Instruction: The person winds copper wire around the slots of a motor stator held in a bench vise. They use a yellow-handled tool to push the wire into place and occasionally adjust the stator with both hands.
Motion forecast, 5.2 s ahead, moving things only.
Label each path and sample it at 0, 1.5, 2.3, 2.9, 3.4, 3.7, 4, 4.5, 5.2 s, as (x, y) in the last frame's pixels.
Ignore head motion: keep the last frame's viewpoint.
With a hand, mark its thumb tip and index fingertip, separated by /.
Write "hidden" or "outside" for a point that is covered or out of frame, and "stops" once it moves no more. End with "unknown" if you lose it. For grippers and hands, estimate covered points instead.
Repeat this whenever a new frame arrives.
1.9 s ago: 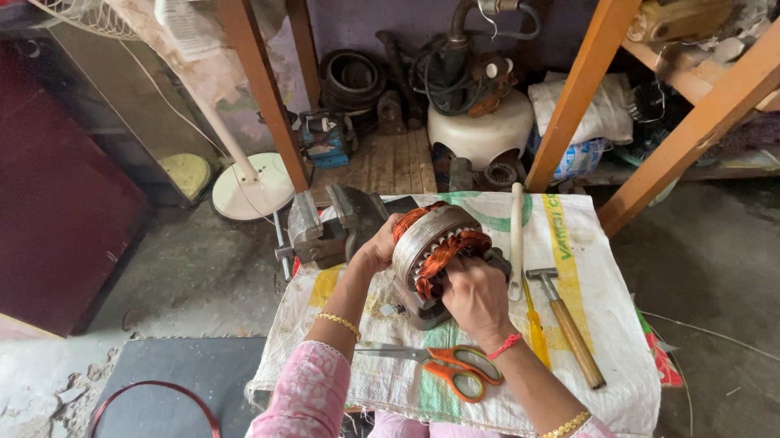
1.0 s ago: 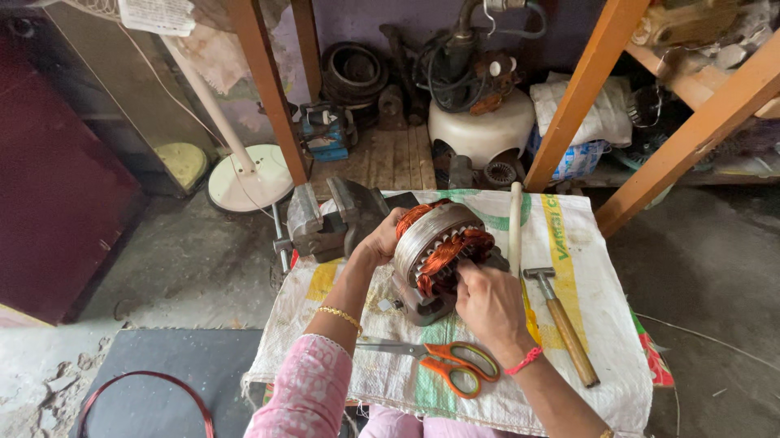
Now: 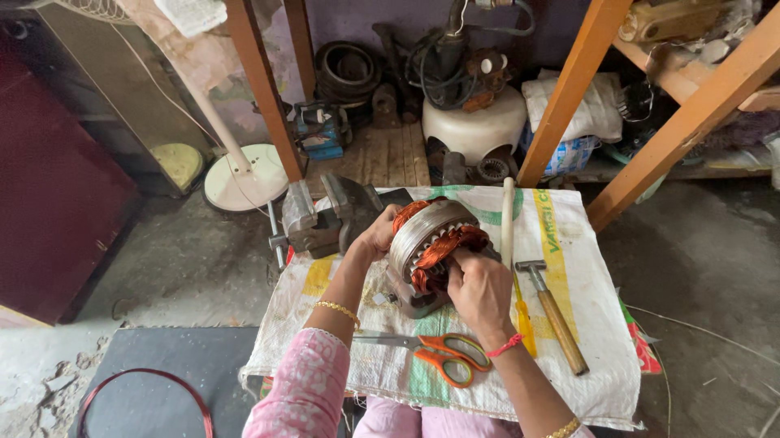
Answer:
right hand: (455, 265)/(457, 264) (447, 263)/(455, 264) (455, 276)/(460, 286) (461, 275)/(461, 273) (460, 265)/(460, 262) (464, 272)/(461, 274) (505, 294)/(502, 287) (472, 298)/(471, 269) (463, 282)/(460, 273)

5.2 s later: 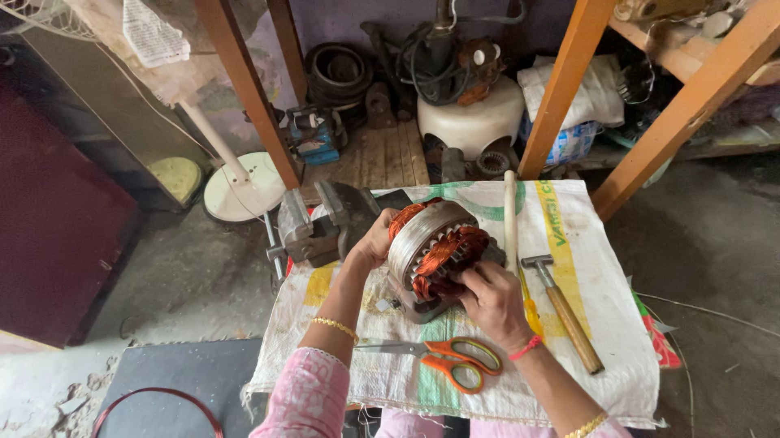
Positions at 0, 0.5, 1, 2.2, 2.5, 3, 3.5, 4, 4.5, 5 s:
left hand: (418, 223)/(414, 222) (421, 225)/(426, 229) (415, 224)/(407, 214) (424, 238)/(428, 207) (423, 250)/(431, 227) (419, 251)/(426, 229) (417, 249)/(431, 227) (426, 237)/(433, 217) (417, 232)/(414, 213) (414, 224)/(409, 234)
right hand: (463, 285)/(459, 276) (460, 291)/(459, 285) (466, 306)/(464, 278) (464, 285)/(461, 272) (459, 282)/(460, 274) (460, 283)/(457, 270) (457, 287)/(453, 274) (460, 284)/(459, 274) (456, 282)/(460, 280) (458, 278)/(458, 268)

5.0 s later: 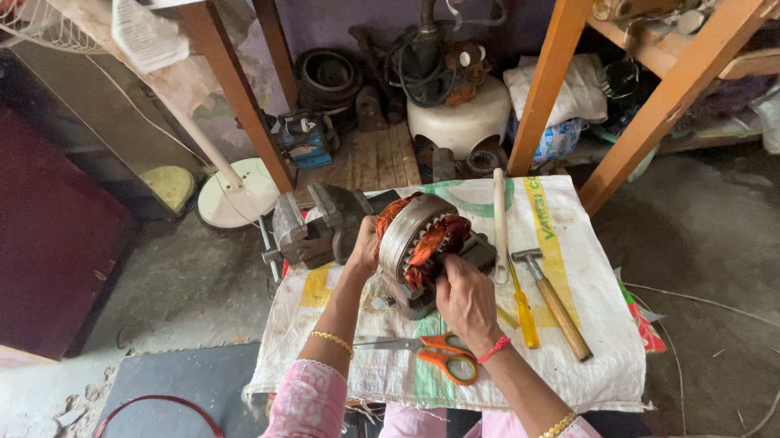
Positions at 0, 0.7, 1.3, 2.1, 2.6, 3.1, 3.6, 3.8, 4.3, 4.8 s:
small flat yellowish stick tool: (506, 316) (506, 316) (506, 316) (500, 270) hidden hidden hidden hidden hidden hidden
right hand: (444, 273)/(444, 264) (439, 274)/(442, 273) (457, 279)/(451, 266) (499, 289)/(499, 285) (424, 264)/(430, 264) (430, 270)/(431, 270) (434, 270)/(437, 272) (437, 257)/(434, 254) (439, 267)/(437, 267) (444, 273)/(440, 270)

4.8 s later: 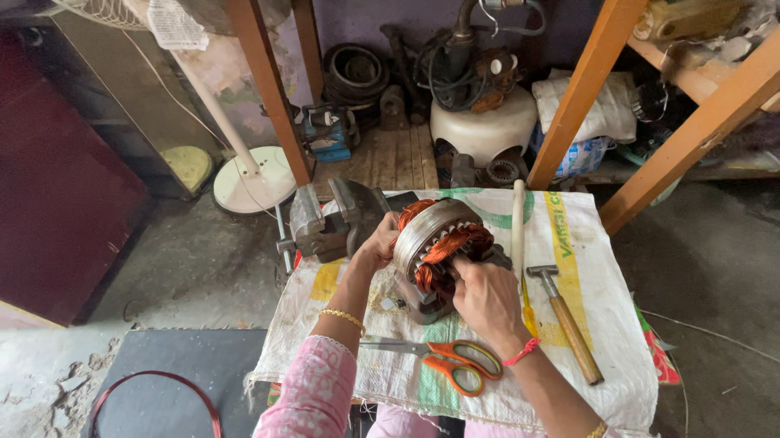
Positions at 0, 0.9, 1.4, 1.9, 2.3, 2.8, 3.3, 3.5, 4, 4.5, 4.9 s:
left hand: (423, 233)/(425, 230) (425, 229)/(428, 226) (405, 236)/(410, 234) (424, 231)/(425, 230) (423, 231)/(413, 225) (421, 229)/(412, 238) (419, 234)/(408, 221) (417, 230)/(406, 222) (417, 232)/(409, 232) (419, 227)/(407, 225) (421, 232)/(416, 239)
right hand: (464, 280)/(461, 276) (454, 266)/(451, 263) (454, 276)/(454, 271) (455, 276)/(452, 267) (456, 278)/(455, 273) (454, 272)/(453, 266) (456, 275)/(457, 276) (462, 275)/(462, 279) (465, 282)/(462, 277) (467, 275)/(462, 263) (467, 278)/(465, 274)

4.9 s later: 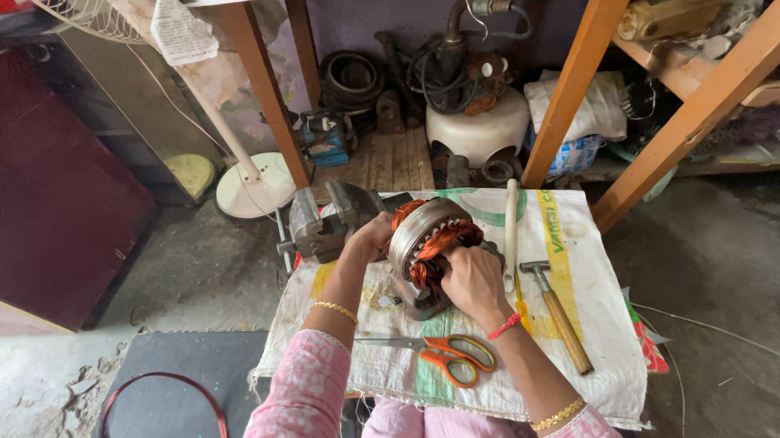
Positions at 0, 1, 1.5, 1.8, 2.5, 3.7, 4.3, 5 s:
left hand: (413, 229)/(408, 236) (408, 233)/(400, 226) (408, 233)/(400, 229) (414, 235)/(408, 239) (416, 235)/(412, 243) (416, 238)/(411, 246) (414, 241)/(411, 245) (410, 246)/(411, 246)
right hand: (455, 269)/(453, 267) (456, 274)/(458, 277) (502, 291)/(501, 286) (468, 304)/(476, 273) (452, 293)/(435, 268) (453, 300)/(451, 283) (458, 285)/(457, 281) (446, 299)/(454, 280)

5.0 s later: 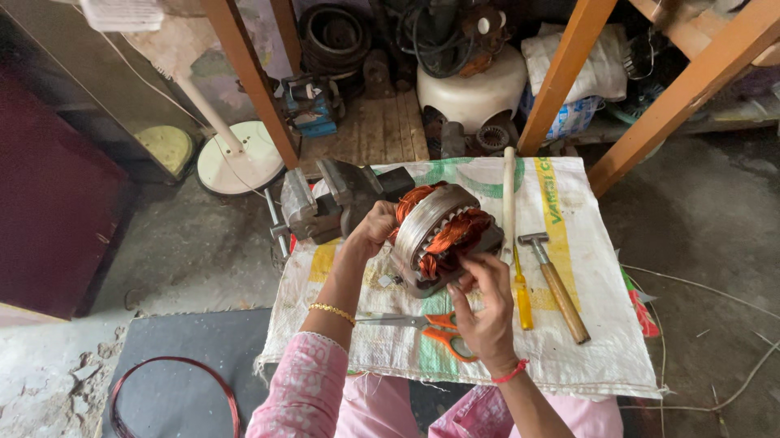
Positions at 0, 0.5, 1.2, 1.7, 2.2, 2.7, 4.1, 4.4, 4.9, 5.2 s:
small flat yellowish stick tool: hidden hidden (506, 284) (506, 284) (506, 284) (506, 284) (506, 284) (506, 284) (506, 284) (490, 281)
left hand: (412, 224)/(413, 224) (412, 223)/(414, 224) (417, 216)/(409, 224) (418, 212)/(411, 219) (421, 212)/(408, 207) (425, 226)/(417, 203) (425, 224)/(414, 204) (426, 217)/(411, 203) (425, 218)/(424, 219) (424, 214)/(412, 202)
right hand: (456, 285)/(464, 264) (452, 280)/(453, 255) (453, 284)/(458, 259) (455, 275)/(461, 263) (450, 278)/(458, 267) (452, 277)/(462, 270) (451, 277)/(459, 265) (452, 276)/(458, 265) (503, 275)/(514, 259) (503, 288)/(504, 283)

